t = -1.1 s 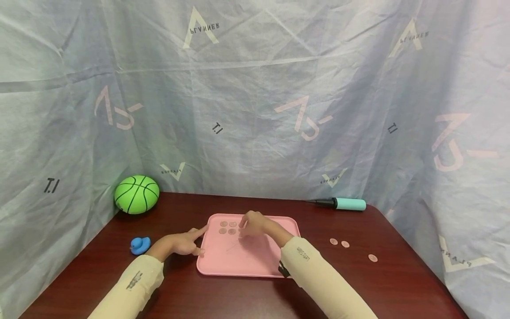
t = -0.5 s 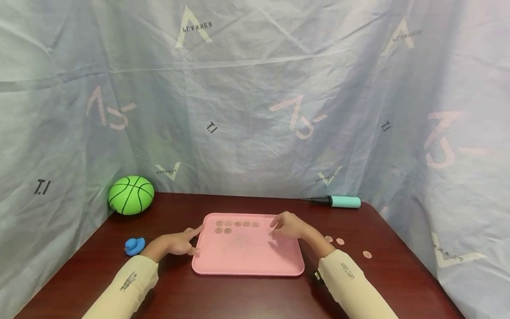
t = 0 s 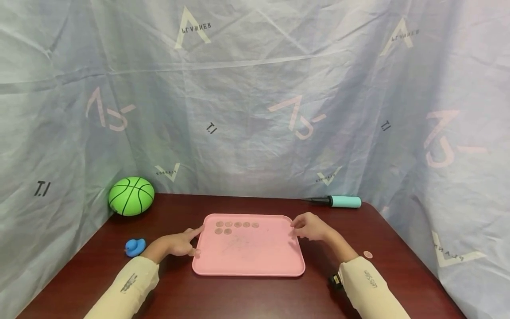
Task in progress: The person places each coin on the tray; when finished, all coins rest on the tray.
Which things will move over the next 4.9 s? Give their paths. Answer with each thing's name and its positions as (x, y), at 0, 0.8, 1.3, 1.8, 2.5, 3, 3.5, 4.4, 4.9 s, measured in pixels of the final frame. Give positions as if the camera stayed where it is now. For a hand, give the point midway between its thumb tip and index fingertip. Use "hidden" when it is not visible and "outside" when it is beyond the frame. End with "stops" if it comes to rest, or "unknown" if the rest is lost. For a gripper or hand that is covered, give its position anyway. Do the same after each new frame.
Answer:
silver coin: (329, 239) (329, 239) (329, 240) (329, 239) (327, 240) (315, 237) (293, 235) (261, 234) (251, 235)
right hand: (294, 230) (326, 232) (330, 238) (331, 240) (330, 242) (317, 238) (296, 235) (262, 234) (254, 236)

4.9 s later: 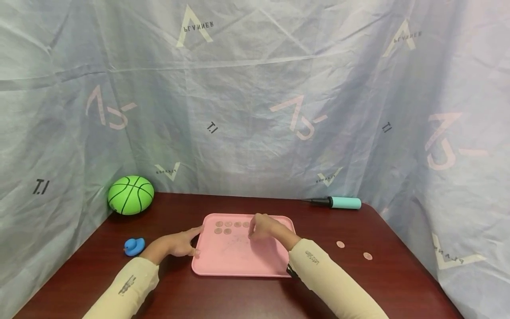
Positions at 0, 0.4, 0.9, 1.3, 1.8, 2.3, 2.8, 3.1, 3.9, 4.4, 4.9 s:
silver coin: (251, 236) (244, 235) (239, 234) stops
right hand: (254, 237) (247, 236) (242, 235) (241, 234) (241, 234) (247, 230) (288, 228) (322, 228) (342, 241) stops

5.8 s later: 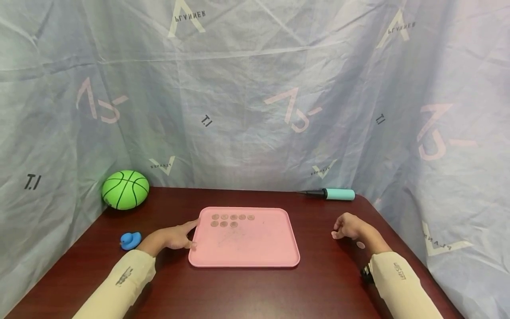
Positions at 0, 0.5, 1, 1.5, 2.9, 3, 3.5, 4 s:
silver coin: (335, 234) (333, 233) (333, 233) (321, 231) (264, 229) (260, 229) (251, 228) (243, 227)
right hand: (337, 234) (336, 234) (336, 235) (322, 233) (266, 230) (263, 230) (255, 228) (247, 227)

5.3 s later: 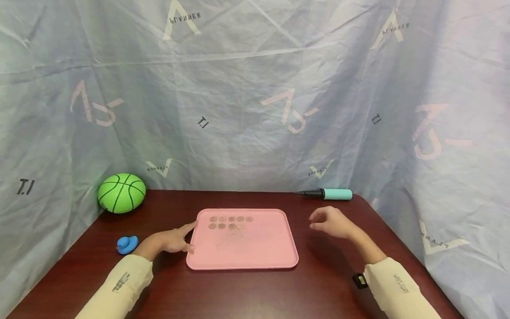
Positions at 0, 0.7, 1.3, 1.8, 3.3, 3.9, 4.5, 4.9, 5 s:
right hand: (313, 224) (355, 238) (361, 245) (361, 245) (362, 245) (360, 244) stops

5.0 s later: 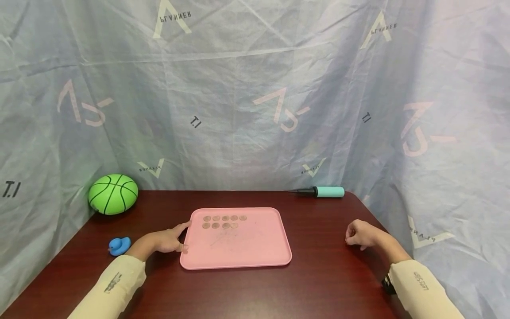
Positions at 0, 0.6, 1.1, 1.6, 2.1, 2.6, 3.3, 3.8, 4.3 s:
silver coin: (348, 240) (348, 240) (346, 239) (345, 238) (337, 241) (320, 237) (286, 227) (266, 228) hidden
right hand: (350, 242) (351, 240) (348, 242) (346, 239) (339, 242) (323, 238) (289, 228) (270, 229) unknown

